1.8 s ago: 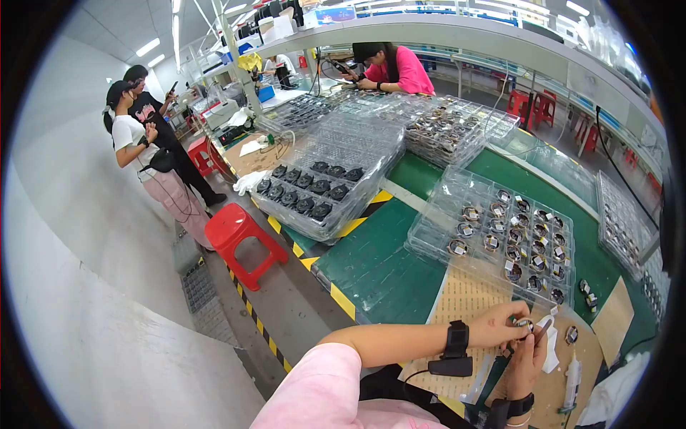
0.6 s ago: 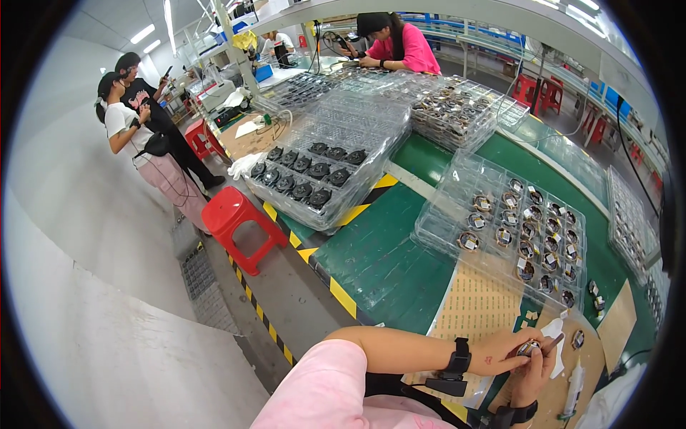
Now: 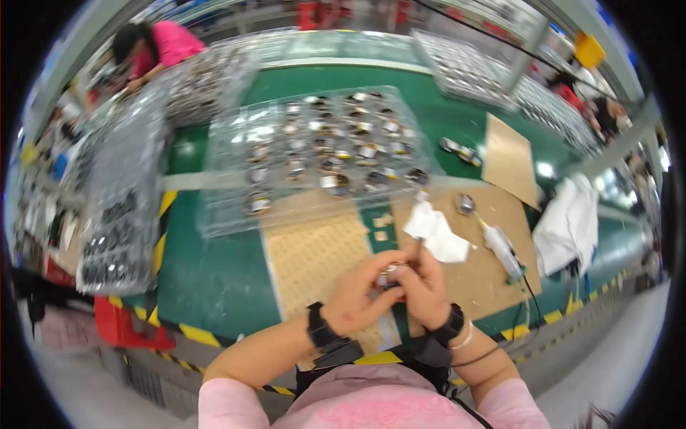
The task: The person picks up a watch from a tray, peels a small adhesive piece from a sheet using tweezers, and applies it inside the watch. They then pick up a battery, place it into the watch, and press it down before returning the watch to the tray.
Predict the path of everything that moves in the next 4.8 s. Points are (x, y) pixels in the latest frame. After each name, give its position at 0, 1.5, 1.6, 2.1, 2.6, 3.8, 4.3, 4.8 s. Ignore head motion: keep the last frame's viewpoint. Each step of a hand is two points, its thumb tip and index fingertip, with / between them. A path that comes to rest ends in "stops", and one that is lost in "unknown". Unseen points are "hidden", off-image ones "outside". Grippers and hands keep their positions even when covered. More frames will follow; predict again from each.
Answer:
round gold open-back watch case: (388, 276) (434, 291) (435, 291) (420, 243) (385, 183) hidden hidden (394, 200)
round gold open-back watch case: (338, 184) (338, 184) (338, 184) (338, 184) (338, 184) (338, 184) (485, 212) (452, 221)
metal tweezers: (416, 255) (493, 253) (494, 253) (529, 264) (531, 277) (496, 315) (484, 324) (471, 317)
left hand: (398, 292)/(401, 254) (480, 277)/(484, 247) (479, 277)/(485, 248) (485, 236)/(489, 210) (441, 180)/(443, 169) (499, 207)/(492, 192) (497, 215)/(475, 206) (476, 215)/(477, 205)
right hand: (396, 267)/(393, 257) (480, 263)/(478, 254) (480, 262)/(478, 254) (515, 265)/(512, 256) (521, 281)/(518, 273) (502, 316)/(502, 310) (492, 326)/(492, 317) (482, 321)/(479, 311)

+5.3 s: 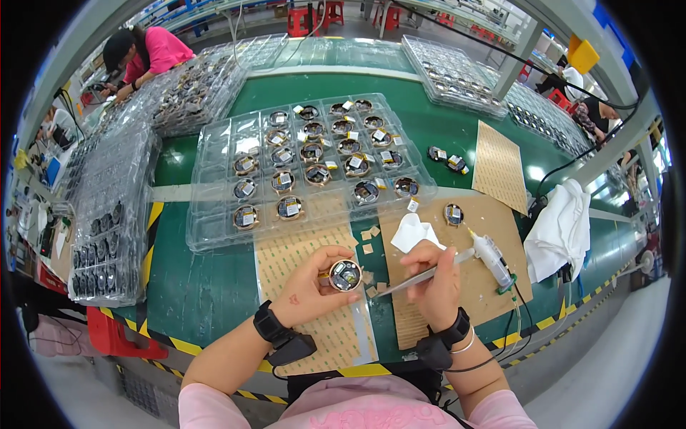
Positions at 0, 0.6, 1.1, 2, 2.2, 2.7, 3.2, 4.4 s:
round gold open-back watch case: (344, 276) (340, 287) (338, 289) (340, 292) (339, 292) (333, 289) (331, 290) (325, 286)
metal tweezers: (427, 273) (357, 264) (362, 261) (370, 256) (370, 255) (364, 270) (371, 270) (367, 264)
left hand: (356, 292)/(350, 255) (331, 267)/(328, 240) (336, 264)/(336, 241) (340, 270)/(341, 243) (338, 270)/(339, 242) (338, 269)/(340, 240) (345, 266)/(346, 238) (348, 262)/(342, 233)
right hand: (434, 250)/(407, 268) (345, 265)/(342, 253) (352, 262)/(350, 253) (360, 257)/(355, 256) (361, 256)/(356, 254) (354, 270)/(351, 261) (360, 268)/(359, 260) (364, 267)/(356, 258)

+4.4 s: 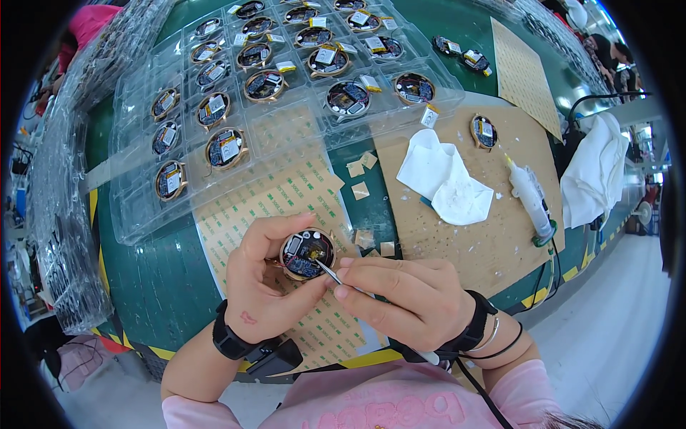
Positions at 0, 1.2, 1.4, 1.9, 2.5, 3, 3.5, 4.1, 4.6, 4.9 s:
round gold open-back watch case: (307, 254) (301, 258) (300, 262) (293, 270) (299, 276) (332, 289) (338, 293) (308, 289) (296, 282) (301, 282)
metal tweezers: (375, 300) (362, 305) (365, 310) (376, 313) (460, 347) (383, 334) (373, 336) (433, 302) (372, 325) (367, 328)
left hand: (328, 284)/(306, 218) (320, 284)/(298, 224) (319, 286)/(295, 228) (317, 290)/(288, 236) (325, 295)/(297, 241) (342, 301)/(344, 259) (346, 303)/(357, 266) (333, 306)/(307, 258) (322, 293)/(292, 249) (321, 287)/(308, 249)
right hand: (367, 301)/(345, 290) (352, 296)/(341, 291) (350, 301)/(340, 295) (351, 305)/(340, 294) (417, 324)/(382, 298) (359, 300)/(349, 290) (373, 304)/(352, 287) (420, 331)/(404, 300) (350, 321)/(344, 305) (344, 318)/(333, 303)

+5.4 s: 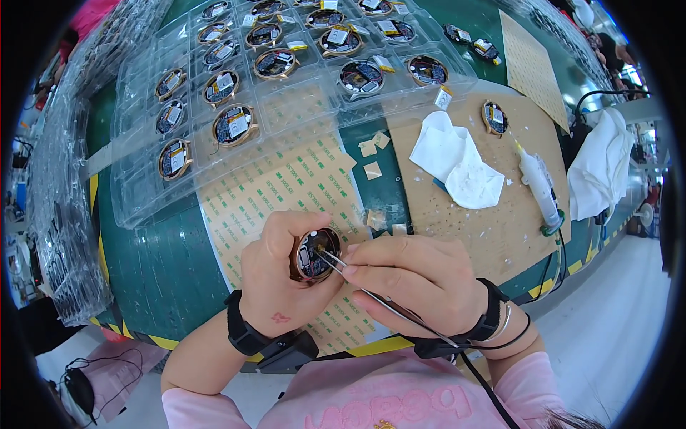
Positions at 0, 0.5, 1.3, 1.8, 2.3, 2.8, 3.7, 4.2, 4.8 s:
metal tweezers: (388, 301) (384, 303) (377, 304) (377, 307) (372, 307) (367, 307) (358, 302) (369, 307) (356, 305)

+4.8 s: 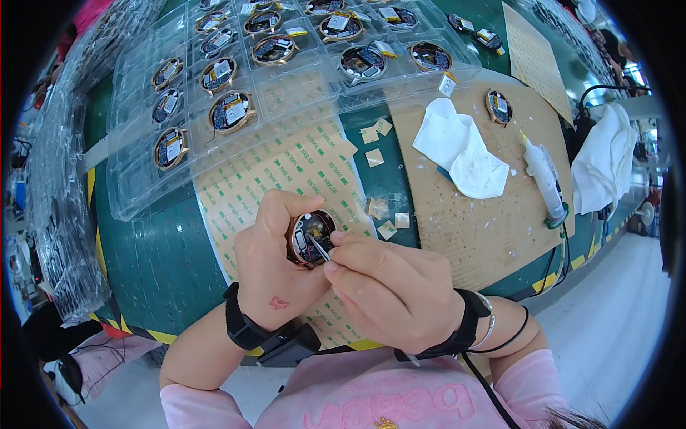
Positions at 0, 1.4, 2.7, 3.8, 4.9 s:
round gold open-back watch case: (311, 238) (308, 247) (327, 277) (326, 287) (323, 285)
metal tweezers: (357, 297) (439, 325) (373, 305) (373, 320) (368, 326)
left hand: (338, 243)/(313, 203) (341, 244)/(311, 209) (348, 272)/(347, 239) (352, 285)/(340, 252) (344, 287)/(333, 248)
right hand: (349, 278)/(341, 267) (379, 276)/(377, 262) (347, 274)/(349, 274) (351, 275)/(356, 275) (345, 275)/(358, 289)

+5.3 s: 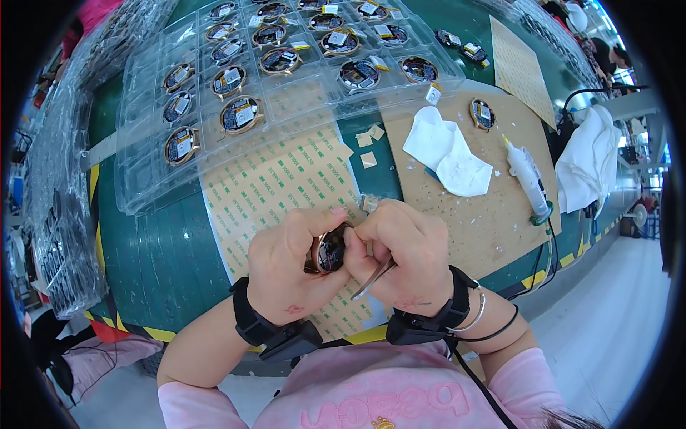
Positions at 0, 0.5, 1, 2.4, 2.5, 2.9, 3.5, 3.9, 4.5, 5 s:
round gold open-back watch case: (330, 248) (299, 226) (301, 228) (289, 214) (285, 220) (307, 258) (303, 266) (305, 259) (312, 261) (335, 258)
metal tweezers: (375, 278) (416, 232) (386, 235) (415, 308) (416, 316) (408, 342) (397, 354) (401, 366) (437, 344) (441, 238)
small tan adhesive square: hidden hidden hidden hidden hidden hidden hidden hidden (363, 365) (349, 266)
left hand: (349, 255)/(340, 215) (330, 229)/(298, 190) (334, 231)/(302, 192) (319, 235)/(298, 174) (316, 241)/(296, 182) (329, 278)/(322, 226) (326, 284)/(314, 236) (325, 278)/(318, 229) (333, 280)/(321, 228) (346, 285)/(359, 221)
right hand: (353, 235)/(367, 243) (387, 199)/(395, 193) (383, 212)/(382, 204) (376, 339)/(382, 322) (378, 348)/(377, 333) (381, 356)/(377, 348) (367, 361)/(364, 354) (377, 380)/(371, 371) (438, 347)/(421, 343) (424, 230)/(410, 237)

